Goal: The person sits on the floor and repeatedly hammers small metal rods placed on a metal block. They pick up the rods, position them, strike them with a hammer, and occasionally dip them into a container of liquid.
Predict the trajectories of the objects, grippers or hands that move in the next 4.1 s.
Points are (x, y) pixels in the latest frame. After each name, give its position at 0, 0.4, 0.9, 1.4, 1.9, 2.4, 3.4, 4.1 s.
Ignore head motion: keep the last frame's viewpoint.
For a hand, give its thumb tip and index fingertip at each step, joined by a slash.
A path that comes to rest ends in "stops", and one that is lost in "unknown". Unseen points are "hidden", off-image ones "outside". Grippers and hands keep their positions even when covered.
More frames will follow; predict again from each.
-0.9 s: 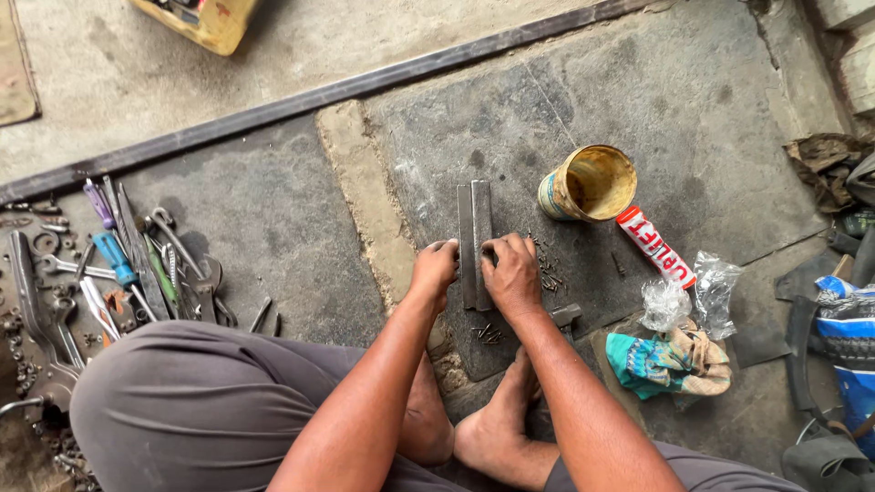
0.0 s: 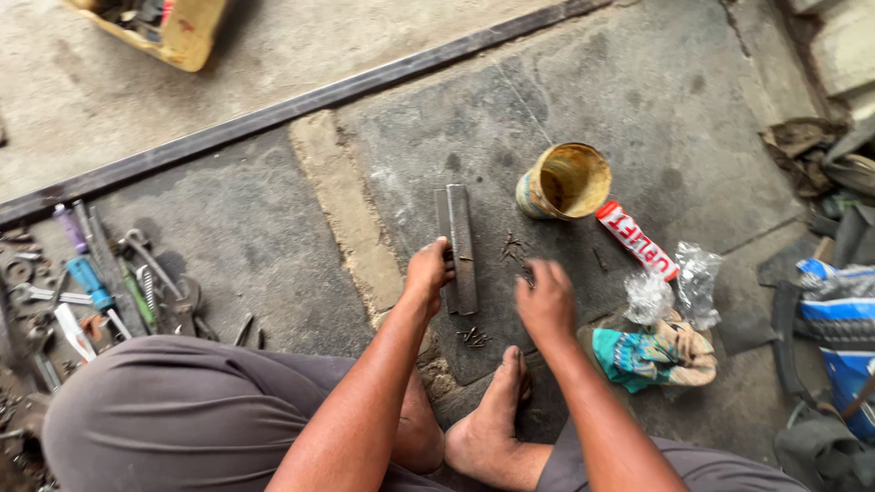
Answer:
metal hammer: (559, 343) (563, 352) (497, 317) (489, 307) (499, 302) (493, 312) (550, 339) (497, 308)
left hand: (443, 240)/(455, 248) (446, 240)/(458, 250) (439, 235)/(456, 245) (438, 240)/(454, 255) (436, 244)/(451, 252) (436, 243)/(452, 254) (450, 261)/(457, 254) (444, 247)/(455, 259)
right hand: (519, 279)/(530, 261) (547, 343)/(565, 336) (483, 308)/(497, 298) (475, 307)/(494, 285) (483, 294)/(495, 288) (483, 301)/(498, 297) (533, 326)/(539, 333) (486, 300)/(501, 292)

